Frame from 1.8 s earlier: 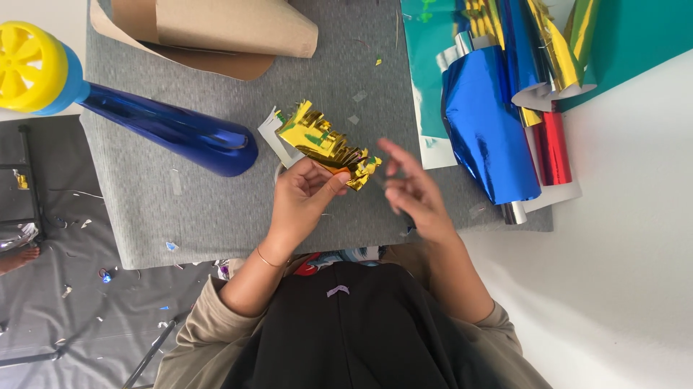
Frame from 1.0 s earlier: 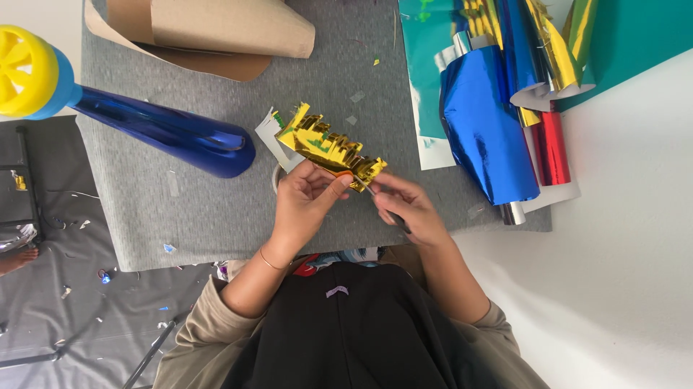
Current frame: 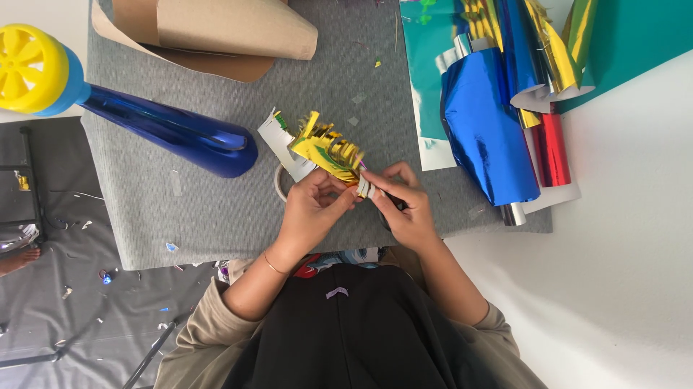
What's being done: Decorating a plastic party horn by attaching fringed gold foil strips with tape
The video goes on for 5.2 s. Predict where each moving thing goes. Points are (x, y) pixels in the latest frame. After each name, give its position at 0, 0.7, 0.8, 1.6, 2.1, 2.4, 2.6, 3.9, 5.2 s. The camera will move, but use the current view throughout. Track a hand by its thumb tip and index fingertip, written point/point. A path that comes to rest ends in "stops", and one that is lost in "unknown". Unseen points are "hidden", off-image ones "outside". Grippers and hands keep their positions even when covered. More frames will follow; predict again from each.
gold fringed foil strip: (330, 153) (359, 152) (361, 163) (350, 174) (342, 211) (331, 195) (363, 185) (359, 179) (359, 179)
gold fringed foil strip: (284, 145) (284, 145) (284, 145) (284, 145) (284, 145) (284, 145) (284, 145) (351, 197) (361, 226)
small black-handled scissors: (394, 201) (391, 217) (392, 217) (391, 210) (426, 189) (421, 172) (434, 157) (394, 193) (383, 202)
left hand: (361, 189)/(352, 189) (362, 190)/(356, 188) (350, 184)/(356, 188) (343, 176)/(351, 170) (323, 213)/(336, 165) (315, 194)/(320, 162) (359, 187)/(358, 160) (335, 176)/(335, 173) (355, 226)/(352, 178)
right hand: (374, 190)/(367, 170) (376, 197)/(365, 178) (377, 198)/(367, 183) (372, 214)/(357, 194) (410, 178)/(405, 168) (407, 165)/(403, 161) (428, 155)/(424, 148) (370, 197)/(375, 179) (364, 207)/(365, 199)

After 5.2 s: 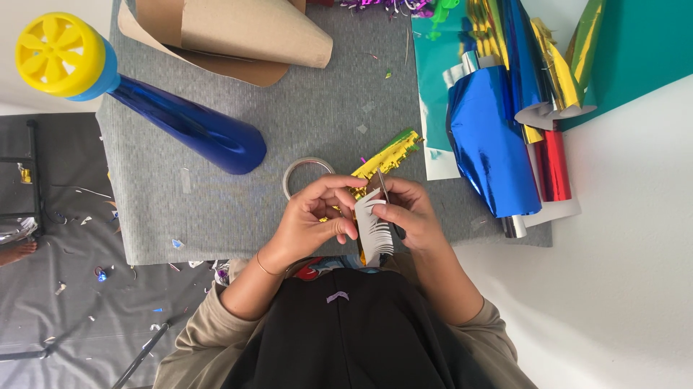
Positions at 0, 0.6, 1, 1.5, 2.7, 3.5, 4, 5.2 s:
gold fringed foil strip: (375, 165) (375, 165) (375, 165) (375, 165) (375, 165) (375, 165) (375, 165) (407, 91)
gold fringed foil strip: (372, 225) (373, 205) (364, 192) (369, 195) (365, 192) (380, 160) (369, 170) (362, 138)
small black-handled scissors: (390, 205) (407, 187) (405, 201) (399, 209) (429, 215) (406, 236) (411, 250) (418, 90)
left hand: (362, 228)/(362, 181) (363, 206)/(362, 185) (361, 204)/(365, 190) (357, 195)/(354, 177) (299, 166)/(279, 142) (362, 181)/(374, 168) (336, 164)/(343, 155) (359, 124)/(356, 126)
right hand: (372, 209)/(372, 202) (392, 188)/(400, 175) (376, 199)/(387, 197) (367, 208)/(378, 194) (427, 177)/(430, 182) (401, 205)/(404, 208) (394, 225)/(398, 210) (404, 90)/(420, 67)

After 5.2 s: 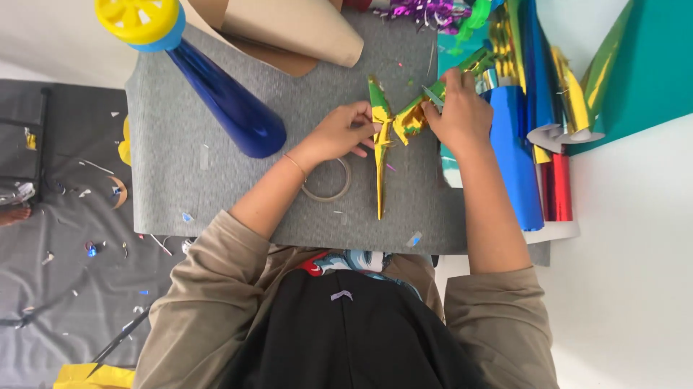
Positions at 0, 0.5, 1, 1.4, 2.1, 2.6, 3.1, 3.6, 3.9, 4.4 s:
gold fringed foil strip: (430, 99) (443, 90) stops
gold fringed foil strip: (381, 138) (372, 139) (367, 156) stops
roll of clear tape: (325, 176) (325, 176) (326, 175) (347, 206) (360, 209) (357, 228) (365, 214) (371, 209) stops
left hand: (379, 125)/(376, 127) (367, 126)/(366, 124) (343, 197)/(330, 175) (333, 232)/(329, 223) (349, 241)/(344, 233) (349, 259)/(345, 254) (356, 207)/(354, 227) (356, 194)/(355, 222) (341, 186)/(345, 218) (356, 201)/(352, 228)
right hand: (424, 100)/(443, 80) (374, 199)/(385, 167) (373, 214)/(394, 181) (366, 215)/(377, 178) (374, 225)/(357, 225) (353, 259)/(365, 258) (377, 222)/(371, 237) (387, 217)/(375, 231) (396, 221)/(378, 235) (388, 225)/(377, 235)

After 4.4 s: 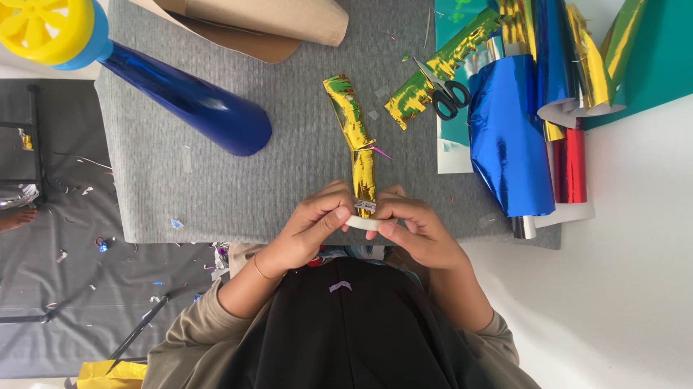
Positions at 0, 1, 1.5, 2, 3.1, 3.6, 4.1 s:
small black-handled scissors: (443, 91) (443, 91) (443, 91) (443, 90) (369, 194) (369, 191) (356, 192)
roll of clear tape: (363, 216) (347, 213) (338, 212) (321, 194) (318, 192) (319, 187) (326, 175)
left hand: (345, 205)/(343, 232) (327, 181)/(333, 209) (344, 209)/(340, 195) (324, 199)/(319, 187) (322, 206)/(314, 188) (315, 206)/(313, 174) (343, 200)/(286, 134)
right hand: (381, 226)/(371, 236) (372, 205)/(370, 207) (356, 199)/(355, 199) (454, 107)/(464, 91) (383, 212)/(370, 186) (380, 207)/(368, 178) (362, 215)/(358, 177)

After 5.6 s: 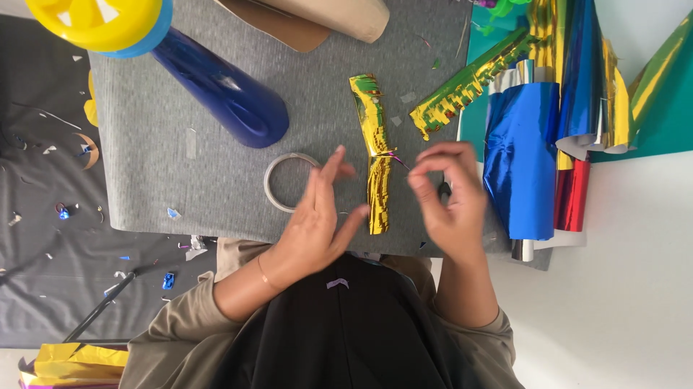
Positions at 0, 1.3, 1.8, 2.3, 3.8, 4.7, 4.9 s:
gold fringed foil strip: (377, 153) (374, 152) (374, 152) (375, 152) (381, 186) (374, 188) (372, 164)
small black-handled scissors: (435, 184) hidden (461, 183) (461, 183) (461, 183) (443, 189) (448, 195)
left hand: (368, 209)/(354, 157) (366, 210)/(376, 179) (366, 210)/(376, 179) (365, 211)/(374, 180) (374, 187)/(374, 188) (376, 235)/(367, 180) (372, 199)/(370, 168)
right hand: (415, 171)/(415, 173) (375, 156)/(379, 152) (374, 157)/(379, 153) (373, 151)/(372, 143) (389, 257)/(390, 243) (437, 193)/(450, 189) (444, 194)/(450, 189)

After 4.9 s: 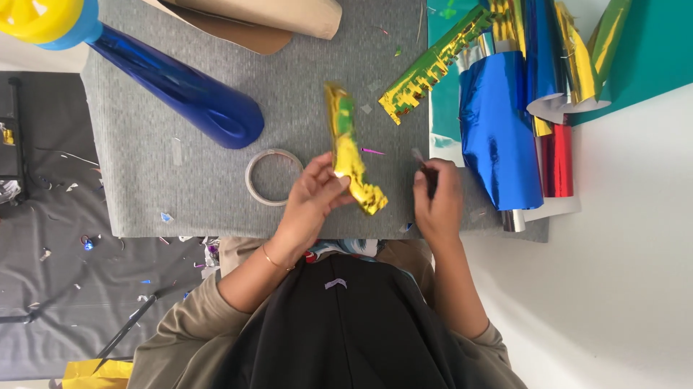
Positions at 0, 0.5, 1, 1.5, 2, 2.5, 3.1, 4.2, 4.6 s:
gold fringed foil strip: (348, 152) (347, 149) (337, 151) (335, 157) (335, 158) (350, 151) (348, 153) (344, 164) (337, 167)
small black-handled scissors: (428, 175) (400, 255) (393, 223) (393, 232) (392, 227) (399, 239) (403, 237) (416, 226) (399, 219)
left hand: (350, 185)/(347, 157) (364, 185)/(366, 177) (371, 207)/(364, 197) (372, 202)/(363, 200) (371, 201)/(361, 198) (371, 201)/(371, 202) (370, 199)/(366, 207) stops
right hand: (423, 174)/(429, 169) (396, 241)/(386, 214) (378, 218)/(376, 200) (390, 223)/(389, 194) (389, 221)/(388, 186) (386, 216)/(381, 198) (391, 218)/(387, 192) (409, 215)/(405, 177) (385, 212)/(378, 191)

